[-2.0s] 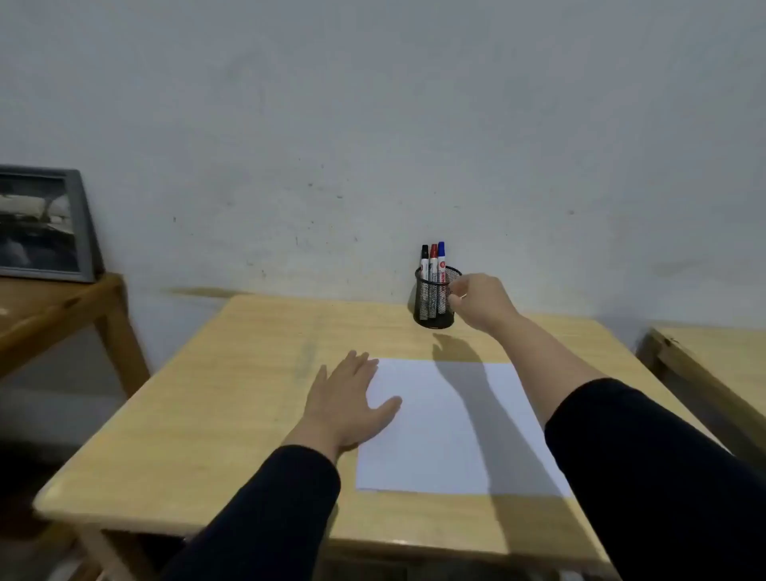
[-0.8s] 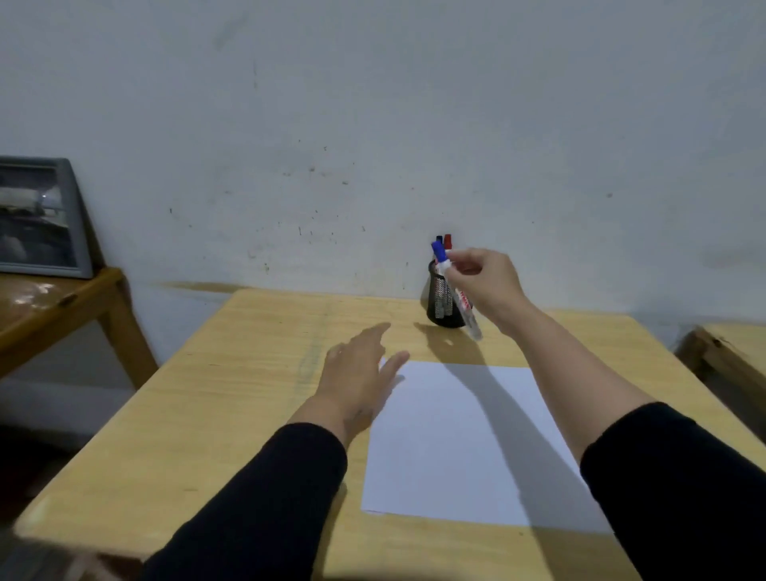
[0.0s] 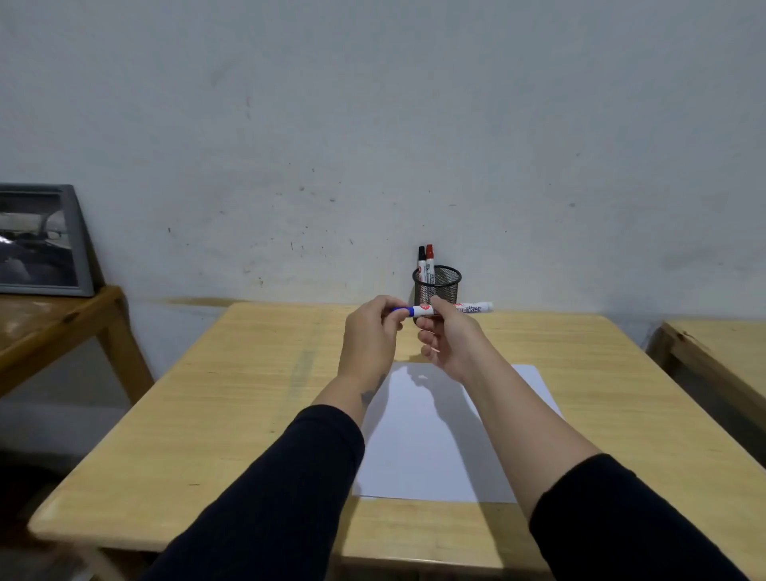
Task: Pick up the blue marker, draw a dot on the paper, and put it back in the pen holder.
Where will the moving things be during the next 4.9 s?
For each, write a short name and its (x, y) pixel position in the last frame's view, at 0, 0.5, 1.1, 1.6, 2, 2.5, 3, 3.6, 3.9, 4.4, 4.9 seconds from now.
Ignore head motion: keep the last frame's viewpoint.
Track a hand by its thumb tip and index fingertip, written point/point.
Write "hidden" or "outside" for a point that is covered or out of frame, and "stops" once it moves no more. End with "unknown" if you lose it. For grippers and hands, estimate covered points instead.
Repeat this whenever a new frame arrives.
blue marker: (443, 309) (460, 318) (418, 321) (398, 329) (410, 323) (444, 315) (458, 288) (448, 303) (428, 295) (449, 232) (446, 255)
blue marker cap: (403, 311) (368, 331) (372, 349) (372, 349) (372, 349) (373, 345) (400, 295) (400, 313) (392, 296) (445, 204) (447, 234)
left hand: (401, 309)/(411, 310) (370, 329)/(369, 332) (377, 366)/(354, 338) (377, 371)/(352, 340) (378, 371)/(352, 340) (379, 342)/(377, 334) (396, 298)/(397, 290) (406, 318)/(408, 308) (396, 301)/(400, 296) (430, 275)/(402, 253) (437, 288)/(420, 265)
right hand: (429, 301)/(419, 312) (433, 313)/(427, 325) (387, 315)/(391, 329) (378, 332)/(382, 350) (392, 324)/(388, 344) (425, 317)/(423, 318) (435, 292)/(438, 290) (427, 307)/(429, 302) (432, 298)/(460, 261) (446, 240)/(449, 235) (445, 267)/(449, 265)

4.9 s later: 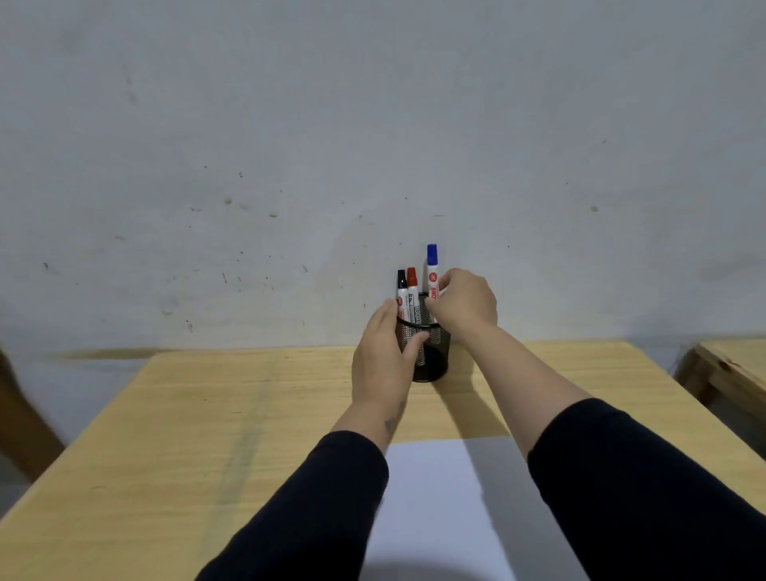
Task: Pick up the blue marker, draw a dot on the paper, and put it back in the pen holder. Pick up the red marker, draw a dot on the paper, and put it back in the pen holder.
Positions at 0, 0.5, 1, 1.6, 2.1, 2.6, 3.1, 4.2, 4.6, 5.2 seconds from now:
blue marker: (433, 287) (422, 295) (418, 315) stops
red marker: (414, 309) (414, 309) (407, 300) (429, 297) (415, 369) (450, 424) (455, 399) (381, 404) (379, 401) (421, 389)
blue marker cap: (432, 254) (420, 274) (405, 283) stops
red marker cap: (412, 276) (412, 276) (402, 276) (404, 247) (365, 353) (384, 421) (325, 442) (313, 457) stops
left hand: (423, 330)/(399, 296) (426, 338)/(401, 299) (424, 339)/(405, 299) (382, 267)/(374, 216) (363, 349)/(372, 346) (374, 424)/(392, 421) (319, 440)/(325, 439) (335, 478)/(305, 434) (336, 480)/(305, 434) (306, 458)/(318, 445)
right hand: (431, 297)/(436, 293) (430, 291)/(428, 286) (419, 300)/(412, 298) (423, 277)/(415, 266) (431, 353)/(427, 363) (416, 396)/(400, 428) (425, 387)/(414, 412) (350, 405)/(350, 432) (350, 412)/(355, 440) (386, 392)/(387, 397)

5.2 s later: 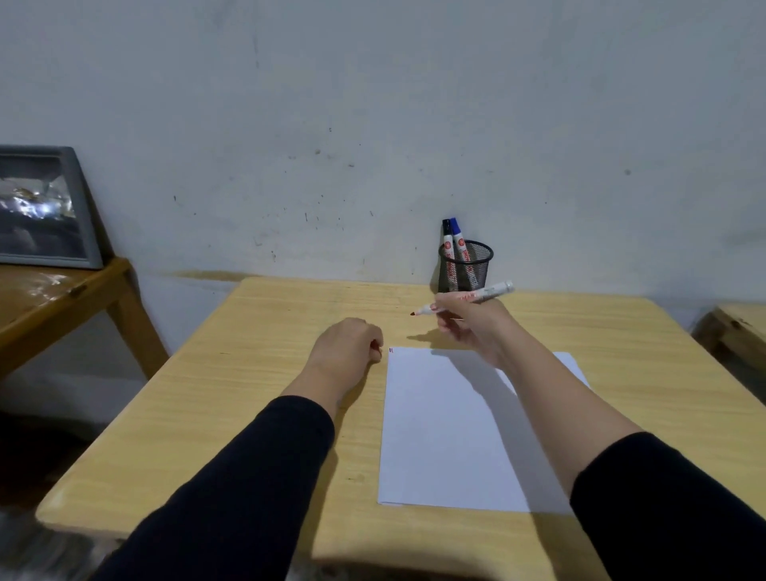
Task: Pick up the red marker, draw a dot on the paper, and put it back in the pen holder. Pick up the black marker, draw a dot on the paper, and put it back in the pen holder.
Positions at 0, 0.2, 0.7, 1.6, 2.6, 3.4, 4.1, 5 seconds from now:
red marker: (464, 298) (479, 288) (511, 270) (487, 244) hidden (472, 253) stops
black marker: (450, 256) (450, 256) (450, 256) (450, 256) (452, 243) (466, 236) (497, 292) (466, 302)
red marker cap: (376, 345) (397, 299) (451, 274) (472, 211) hidden hidden (471, 227) (471, 227)
black marker cap: (446, 226) (446, 226) (446, 226) (446, 226) (448, 229) (437, 198) (438, 290) (381, 349)
left hand: (370, 348)/(378, 342) (397, 305)/(396, 294) (447, 277)/(453, 269) (464, 229)/(450, 211) (476, 259)/(461, 255) (434, 207)/(436, 180) (438, 289)/(442, 283) (376, 353)/(390, 354)
right hand: (436, 301)/(436, 305) (452, 292)/(456, 287) (483, 277)/(488, 265) (478, 224)/(479, 227) (453, 244)/(464, 244) (447, 214)/(445, 220) (470, 274)/(461, 288) (451, 290)/(445, 305)

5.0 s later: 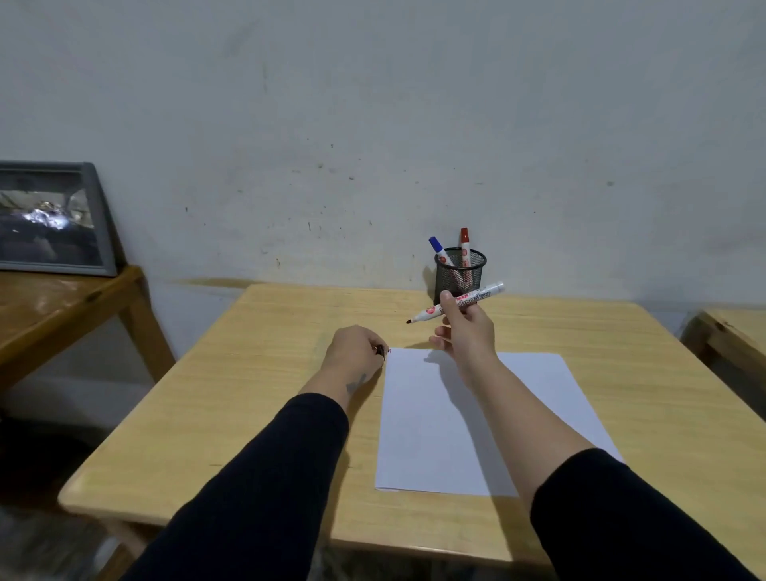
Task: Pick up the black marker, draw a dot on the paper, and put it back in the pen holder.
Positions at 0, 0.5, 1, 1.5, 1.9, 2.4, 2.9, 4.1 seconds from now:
black marker: (457, 303) (431, 318) (431, 317) (429, 318) (457, 305) (491, 290) (507, 270) (487, 205)
black marker cap: (379, 350) (381, 353) (381, 353) (381, 353) (381, 353) (395, 309) (440, 276) (496, 166)
left hand: (374, 353)/(388, 355) (393, 365)/(367, 339) (390, 362)/(373, 344) (389, 363)/(372, 344) (387, 357)/(379, 318) (393, 310)/(394, 301) (436, 279)/(443, 270) (456, 275)/(417, 247)
right hand: (444, 293)/(439, 307) (403, 320)/(397, 321) (406, 320)/(403, 342) (404, 324)/(403, 345) (423, 302)/(426, 320) (457, 298)/(457, 295) (472, 275)/(467, 266) (484, 201)/(487, 198)

